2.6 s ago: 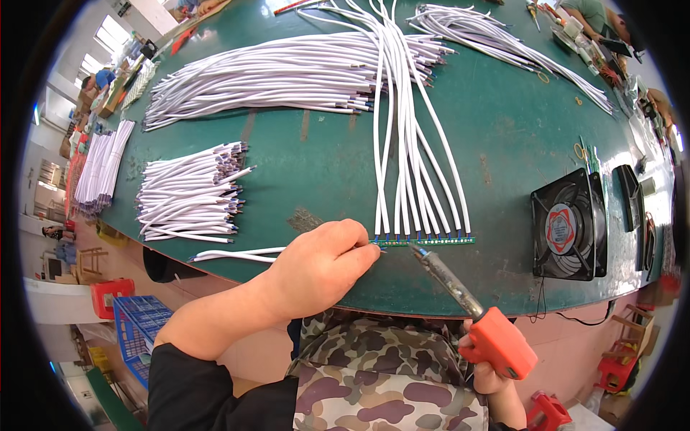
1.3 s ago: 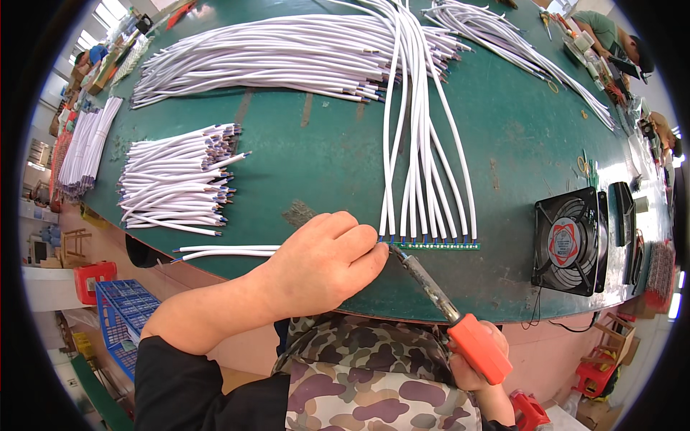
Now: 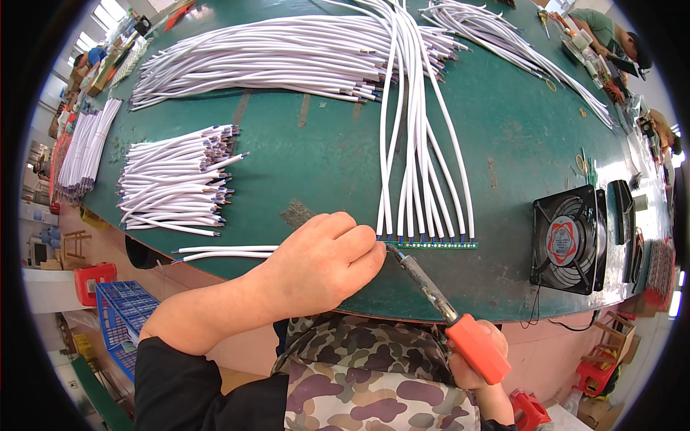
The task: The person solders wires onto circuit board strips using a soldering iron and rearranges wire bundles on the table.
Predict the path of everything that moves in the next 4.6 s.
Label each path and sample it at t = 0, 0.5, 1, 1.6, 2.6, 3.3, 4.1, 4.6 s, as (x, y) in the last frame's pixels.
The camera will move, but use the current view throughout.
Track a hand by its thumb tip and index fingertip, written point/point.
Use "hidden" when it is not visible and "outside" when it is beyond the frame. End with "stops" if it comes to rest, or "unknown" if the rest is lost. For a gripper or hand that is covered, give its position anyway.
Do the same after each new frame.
orange-handled soldering iron: (459, 329) (459, 329) (458, 329) (460, 328) (492, 322) (493, 321) (485, 334) (474, 324)
short white wire: (266, 255) (266, 255) (267, 255) (267, 256) (264, 258) (254, 269) stops
short white wire: (203, 170) (203, 170) (203, 170) (203, 170) (203, 170) (186, 162) (258, 217) (271, 232)
right hand: (456, 350)/(454, 342) (452, 350)/(453, 341) (452, 350)/(454, 340) (455, 351)/(454, 342) (477, 349)/(478, 333) (477, 347)/(481, 329) (469, 358)/(477, 343) (460, 352)/(471, 327)

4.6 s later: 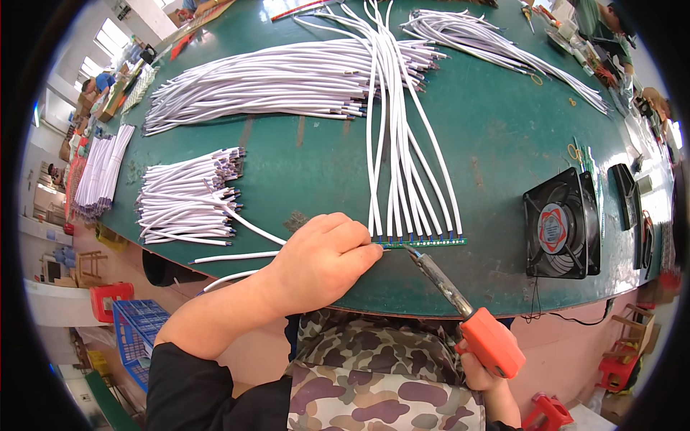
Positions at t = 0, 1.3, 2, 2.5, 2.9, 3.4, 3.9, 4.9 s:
orange-handled soldering iron: (475, 322) (468, 324) (463, 327) (457, 328) (455, 327) (471, 326) (473, 327) (499, 336)
short white wire: (275, 239) (285, 238) (287, 240) (287, 241) (287, 240) (287, 240) (283, 240) (288, 226)
left hand: (360, 261)/(374, 252) (362, 265)/(378, 252) (363, 269)/(379, 250) (361, 265)/(379, 248) (362, 266)/(378, 248) (362, 265)/(380, 248) (359, 264)/(377, 249) (312, 264)/(319, 264)
right hand: (464, 351)/(473, 325) (460, 344)/(461, 336) (462, 348)/(460, 339) (464, 346)/(466, 333) (462, 345)/(466, 327) (461, 345)/(462, 339) (464, 347)/(465, 340) (485, 364)/(486, 345)

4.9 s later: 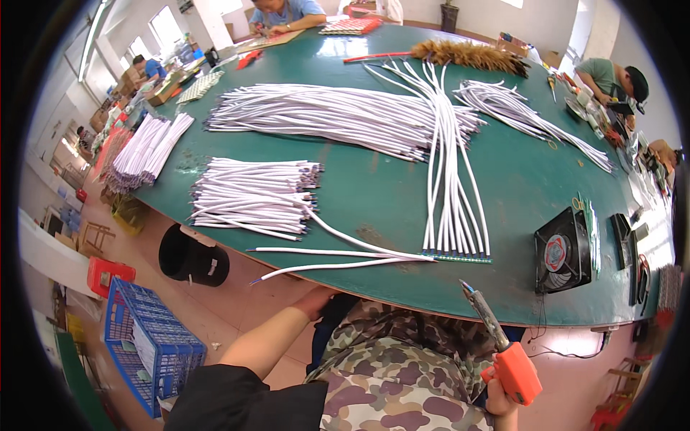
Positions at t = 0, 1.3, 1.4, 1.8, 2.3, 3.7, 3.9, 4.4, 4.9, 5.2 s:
orange-handled soldering iron: (508, 353) (507, 321) (507, 322) (511, 323) (506, 328) (488, 334) (485, 335) stops
pile of short white wires: (256, 196) (261, 175) (262, 174) (254, 172) stops
short white wire: hidden hidden hidden (254, 162) (313, 223) hidden hidden hidden hidden hidden
left hand: (343, 284)/(346, 286) (276, 183)/(274, 153) (278, 181)/(275, 152) (285, 171)/(288, 162) (359, 233)/(391, 216) (418, 272)/(433, 263) stops
right hand: (494, 380)/(496, 362) (489, 344)/(492, 331) (489, 345)/(492, 332) (494, 349)/(496, 329) (492, 350)/(497, 335) (480, 356)/(482, 346) (480, 358)/(481, 348) (479, 360)/(481, 345) (481, 359)/(485, 341) (481, 356)/(486, 342)

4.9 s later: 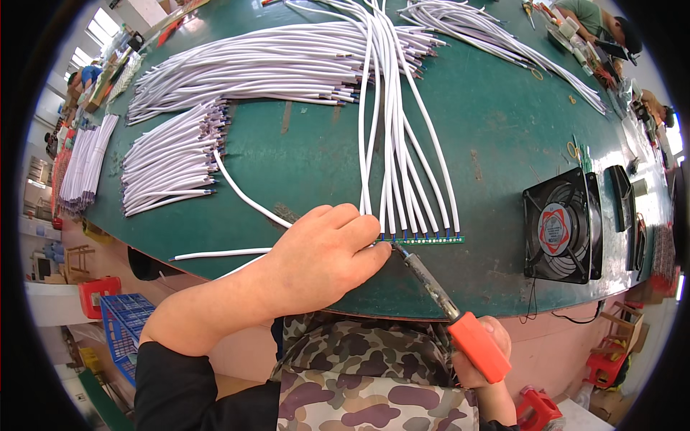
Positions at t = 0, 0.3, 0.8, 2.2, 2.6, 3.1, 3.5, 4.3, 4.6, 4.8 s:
orange-handled soldering iron: (460, 326) (459, 327) (467, 326) (457, 328) (456, 328) (475, 329) (475, 327) (488, 311) (491, 309) (493, 302)
left hand: (364, 265)/(384, 249) (364, 266)/(383, 247) (362, 267)/(382, 249) (361, 270)/(382, 249) (362, 269)/(382, 247) (362, 268)/(382, 248) (360, 265)/(380, 246) (371, 266)/(384, 249) (337, 249)/(353, 229) (220, 199)/(219, 190)
right hand: (458, 352)/(462, 333) (459, 348)/(464, 333) (458, 347)/(463, 332) (464, 344)/(468, 329) (467, 341)/(467, 331) (463, 351)/(466, 340) (463, 351)/(466, 340) (478, 341)/(477, 319) (469, 334)/(477, 308) (440, 305)/(444, 275)

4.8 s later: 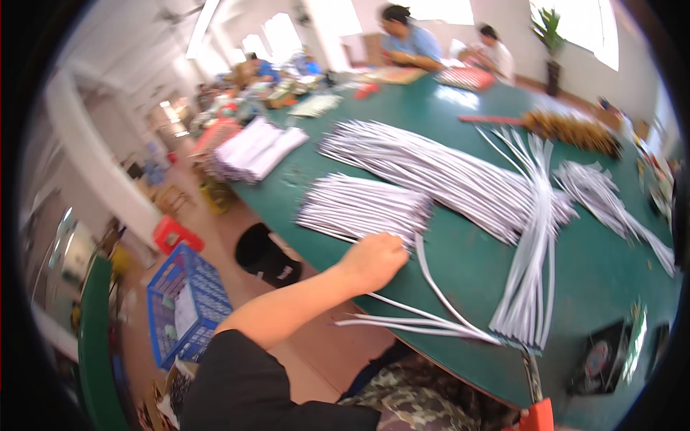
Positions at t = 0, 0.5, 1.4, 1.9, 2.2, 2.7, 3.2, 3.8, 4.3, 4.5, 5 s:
orange-handled soldering iron: (537, 407) (541, 378) (530, 420) (529, 418) (519, 418) (510, 417) stops
short white wire: (350, 239) (360, 248) (409, 307) (428, 315) (428, 316) (431, 318) stops
left hand: (397, 264)/(399, 257) (422, 266)/(430, 259) (487, 340)/(494, 332) (484, 350)/(500, 345) stops
right hand: (502, 400)/(514, 380) (502, 386)/(513, 366) outside outside outside/(507, 430) outside/(503, 429) outside/(505, 427) outside/(510, 421) (495, 429)/(523, 417) stops

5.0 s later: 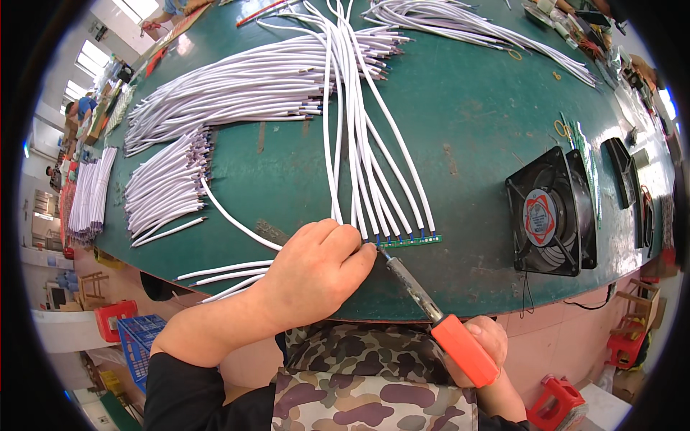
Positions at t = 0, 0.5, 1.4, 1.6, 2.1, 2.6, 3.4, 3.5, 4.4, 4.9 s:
orange-handled soldering iron: (444, 328) (459, 326) (485, 314) (492, 309) (491, 306) (490, 305) (481, 319) (480, 319) (464, 321) (460, 320)
short white wire: (265, 263) (265, 264) (264, 275) (278, 274) (278, 274) (278, 274) hidden hidden hidden hidden
short white wire: (170, 231) (170, 231) (170, 231) (170, 231) (164, 235) (194, 239) (242, 273) (251, 273) (256, 265) (256, 266)
left hand: (350, 266)/(368, 249) (349, 264)/(367, 251) (350, 276)/(365, 251) (305, 274)/(315, 251) (207, 230)/(202, 216) (238, 230)/(242, 218) (355, 267)/(369, 251) (359, 268)/(376, 259) (356, 267)/(378, 250) (357, 267)/(378, 250)
right hand: (444, 343)/(466, 326) (467, 344)/(467, 328) (475, 350)/(473, 331) (481, 342)/(480, 323) (477, 338)/(482, 312) (471, 336)/(483, 307) (472, 349)/(475, 336) (470, 349)/(473, 337) (460, 347)/(463, 335) (464, 344)/(463, 332)

